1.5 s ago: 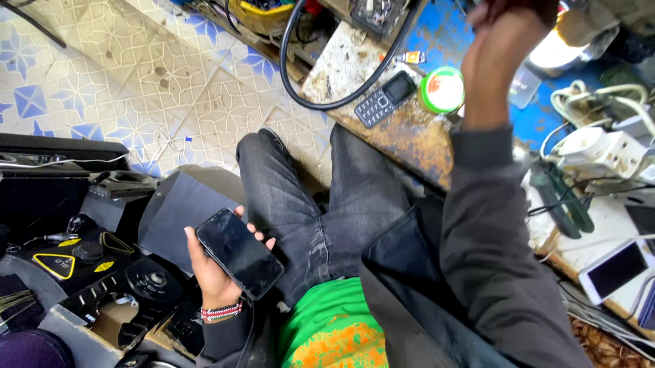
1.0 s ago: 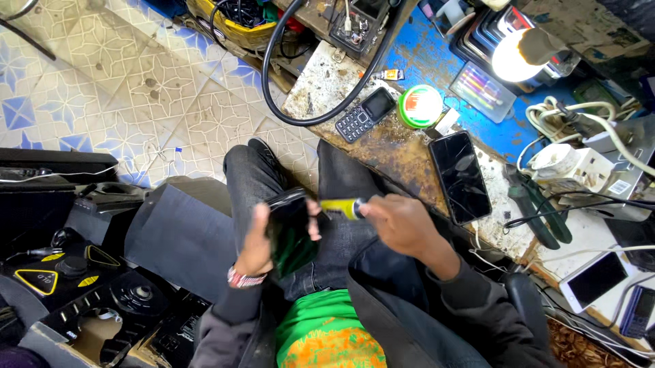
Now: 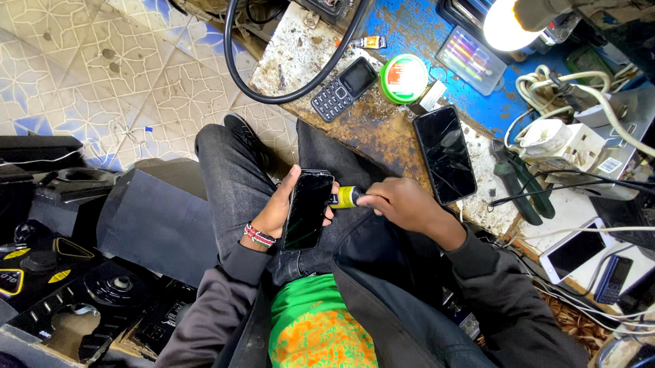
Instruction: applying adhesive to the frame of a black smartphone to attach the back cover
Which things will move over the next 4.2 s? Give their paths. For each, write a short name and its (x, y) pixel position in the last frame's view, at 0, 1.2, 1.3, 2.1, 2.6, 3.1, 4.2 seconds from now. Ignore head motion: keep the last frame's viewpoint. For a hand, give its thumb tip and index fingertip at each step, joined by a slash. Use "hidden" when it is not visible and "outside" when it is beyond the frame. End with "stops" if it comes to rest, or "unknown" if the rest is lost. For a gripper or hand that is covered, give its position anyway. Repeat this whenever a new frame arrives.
small black tube cap: hidden hidden hidden (368, 201) (383, 194) (401, 142) (412, 143)
right hand: (362, 199)/(368, 201) (360, 198)/(370, 205) (363, 202)/(367, 200) (361, 203)/(364, 198) (378, 198)/(376, 190) (397, 151)/(404, 147) (367, 198)/(364, 191)

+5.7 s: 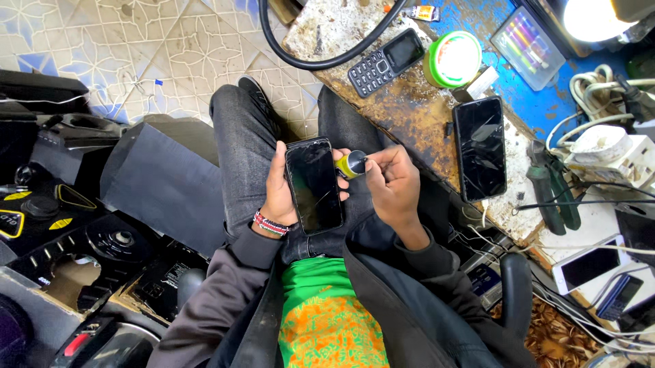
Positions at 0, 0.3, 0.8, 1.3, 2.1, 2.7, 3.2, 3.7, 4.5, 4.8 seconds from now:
yellow adhesive tube: (349, 166) (341, 165) (343, 171) (340, 167) (342, 171) (349, 173) (352, 175) (339, 169) (350, 168) (362, 162)
left hand: (279, 142)/(343, 154) (268, 146)/(333, 153) (269, 148)/(332, 157) (268, 148)/(328, 156) (273, 145)/(337, 157) (276, 143)/(342, 160) (275, 146)/(343, 163) (269, 148)/(329, 158) (282, 145)/(341, 156) (296, 141)/(353, 151)
right hand: (372, 160)/(370, 161) (359, 162)/(357, 161) (347, 159)/(337, 165) (385, 150)/(379, 164) (358, 162)/(355, 157) (380, 162)/(373, 162) (381, 164)/(375, 168) (410, 161)/(401, 170) (365, 162)/(360, 147) (379, 154)/(378, 144)

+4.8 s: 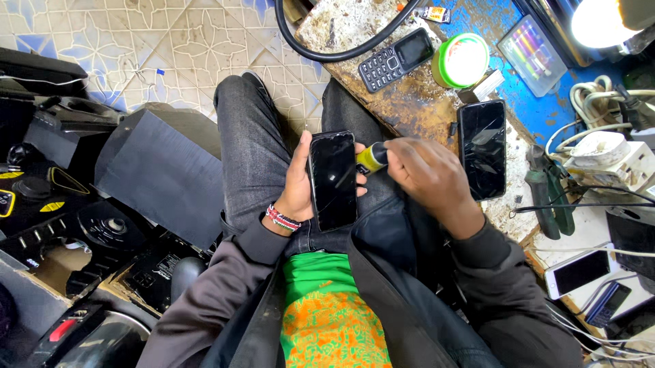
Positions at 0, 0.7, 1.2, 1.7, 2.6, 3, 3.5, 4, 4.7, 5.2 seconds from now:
black smartphone with cracked screen: (333, 181) (335, 181) (335, 181) (333, 180) (334, 185) (331, 183) (331, 184) (345, 199) (333, 190) (332, 193)
left hand: (305, 135)/(360, 149) (305, 132)/(362, 145) (306, 133)/(363, 145) (302, 134)/(358, 145) (306, 140)/(362, 149) (300, 138)/(358, 146) (299, 138)/(359, 147) (321, 163)/(365, 161) (304, 154)/(354, 151) (303, 152)/(359, 156)
right hand: (387, 152)/(387, 142) (391, 147)/(387, 134) (399, 144)/(389, 137) (386, 148)/(385, 132) (389, 149)/(381, 141) (387, 143)/(380, 131) (388, 143)/(381, 136) (390, 156)/(392, 148) (389, 147)/(380, 139) (387, 164)/(377, 158)

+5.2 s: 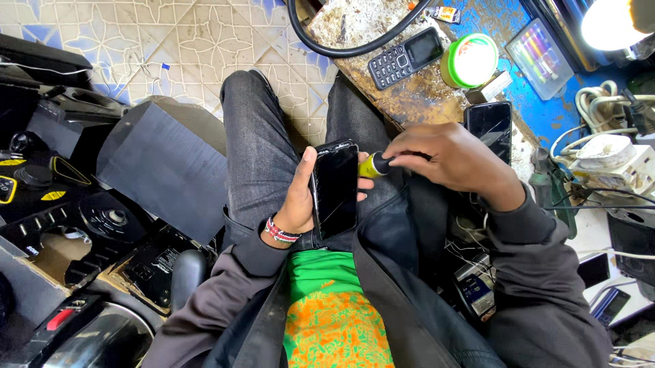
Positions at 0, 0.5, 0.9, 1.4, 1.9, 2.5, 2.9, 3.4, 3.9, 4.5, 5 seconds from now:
black smartphone with cracked screen: (336, 190) (341, 197) (341, 196) (337, 194) (327, 194) (331, 196) (333, 199) (332, 201) (335, 203) (335, 205) (330, 202)
yellow adhesive tube: (372, 167) (377, 179) (377, 180) (372, 172) (366, 168) (371, 177) (370, 181) (371, 184) (374, 186) (377, 193) (372, 187)
left hand: (308, 148)/(364, 154) (319, 153)/(369, 162) (320, 153)/(370, 163) (315, 149)/(365, 157) (297, 152)/(355, 157) (305, 155)/(359, 165) (310, 155)/(363, 167) (310, 159)/(362, 171) (314, 157)/(367, 172) (319, 166)/(367, 180) (306, 161)/(360, 175)
right hand: (391, 162)/(381, 156) (393, 190)/(396, 175) (394, 192)/(400, 178) (387, 177)/(390, 167) (382, 162)/(381, 148) (387, 155)/(369, 141) (381, 160)/(372, 154) (390, 162)/(377, 153) (389, 161)/(376, 153) (389, 171)/(381, 169) (387, 157)/(382, 159)

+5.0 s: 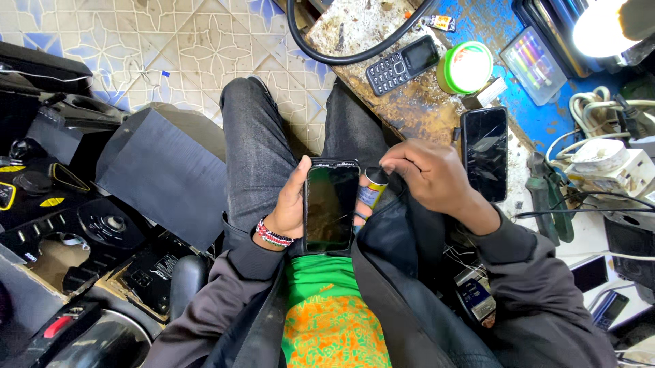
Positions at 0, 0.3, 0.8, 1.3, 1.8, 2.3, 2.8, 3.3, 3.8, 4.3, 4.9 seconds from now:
black smartphone with cracked screen: (331, 205) (329, 205) (329, 206) (329, 206) (330, 207) (328, 206) (326, 205) (302, 188) (315, 212) (316, 213) (320, 209)
yellow adhesive tube: (372, 190) (371, 188) (371, 192) (371, 192) (370, 191) (370, 190) (368, 190) (383, 182) (378, 171) (375, 180) (363, 167)
left hand: (306, 165)/(359, 178) (304, 164)/(358, 176) (305, 166)/(358, 178) (306, 168)/(358, 177) (308, 164)/(359, 175) (305, 162)/(360, 175) (299, 165)/(354, 176) (256, 142)/(334, 149) (292, 169)/(340, 174) (292, 169)/(321, 179) (344, 209)/(312, 171)
right hand: (386, 161)/(381, 162) (392, 151)/(386, 152) (418, 131)/(413, 146) (391, 145)/(382, 133) (387, 161)/(382, 159) (412, 149)/(406, 159) (408, 155)/(398, 151) (354, 208)/(356, 188) (345, 186)/(348, 167) (340, 191)/(340, 172) (336, 186)/(335, 169)

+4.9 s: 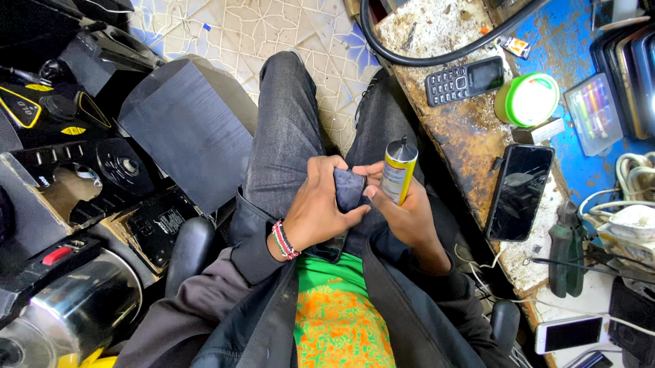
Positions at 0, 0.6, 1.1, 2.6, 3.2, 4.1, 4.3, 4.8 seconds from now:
black smartphone with cracked screen: (343, 204) (315, 188) (334, 186) (337, 189) stops
yellow adhesive tube: (397, 174) (414, 174) (426, 170) (401, 173) stops
left hand: (366, 210)/(344, 165) (322, 173)/(319, 135) (341, 173)/(330, 138) (322, 152)/(338, 140) (322, 153)/(339, 140) stops
right hand: (365, 186)/(367, 168) (389, 191)/(416, 165) (428, 194)/(454, 166) (407, 186)/(423, 163) stops

